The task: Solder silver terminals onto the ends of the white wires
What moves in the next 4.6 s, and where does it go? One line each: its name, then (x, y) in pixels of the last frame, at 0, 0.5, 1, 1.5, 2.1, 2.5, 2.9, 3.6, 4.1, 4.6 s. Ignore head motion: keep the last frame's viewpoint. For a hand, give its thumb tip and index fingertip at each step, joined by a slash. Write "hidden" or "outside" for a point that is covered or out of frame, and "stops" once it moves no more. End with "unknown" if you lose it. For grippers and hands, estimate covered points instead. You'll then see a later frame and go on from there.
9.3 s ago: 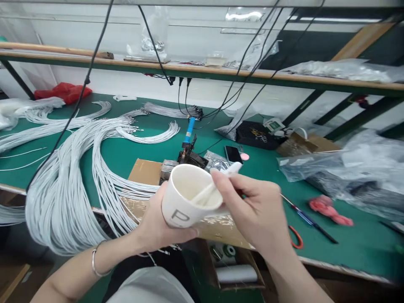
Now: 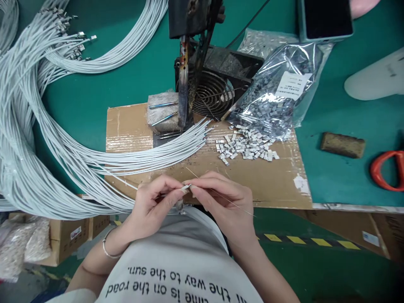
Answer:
single white wire: (142, 190) (142, 191) (143, 192) (142, 192) (139, 181) (138, 180) (139, 183) (137, 181) (135, 178) (134, 175)
thin solder wire: (218, 194) (222, 194) (234, 194) (236, 192) (211, 193) (215, 187) (213, 190) (265, 195) (230, 173) (225, 171)
small silver terminal: hidden hidden hidden hidden hidden hidden hidden (221, 157) (192, 164) (189, 166)
left hand: (183, 190)/(185, 197) (187, 196)/(186, 202) (188, 190)/(190, 200) (187, 185)/(193, 190) (183, 167)/(175, 176) (188, 170)/(178, 176) (186, 179)/(179, 184) (182, 170)/(174, 174) (180, 167)/(173, 173) (178, 167)/(175, 172)
right hand: (190, 186)/(184, 187) (191, 194)/(191, 196) (198, 190)/(196, 198) (199, 182)/(197, 189) (188, 174)/(183, 175) (192, 173)/(183, 176) (184, 170)/(190, 189) (224, 163)/(223, 165) (194, 161)/(193, 163) (189, 163)/(187, 165)

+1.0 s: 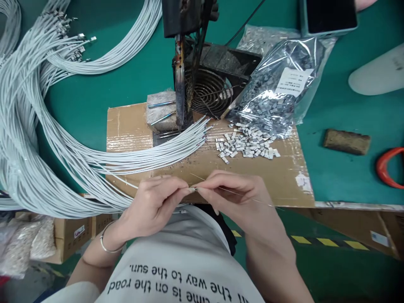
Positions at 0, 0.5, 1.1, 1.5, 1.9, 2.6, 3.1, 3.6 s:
single white wire: (142, 190) (142, 191) (138, 180) (137, 179) (138, 181) (137, 179) (134, 176) (133, 174)
thin solder wire: (232, 192) (234, 190) (209, 191) (213, 185) (212, 188) (265, 193) (229, 171) (224, 169)
small silver terminal: hidden hidden hidden hidden hidden (221, 155) (191, 162) (188, 165)
left hand: (187, 188)/(189, 199) (186, 184)/(191, 188) (181, 165)/(174, 174) (186, 168)/(177, 174) (185, 177)/(178, 182) (180, 168)/(173, 173) (179, 165)/(172, 171) (177, 166)/(174, 170)
right hand: (197, 188)/(195, 196) (198, 180)/(195, 187) (187, 173)/(181, 173) (190, 172)/(182, 174) (183, 168)/(189, 187) (224, 161)/(223, 163) (193, 159)/(191, 161) (188, 161)/(186, 164)

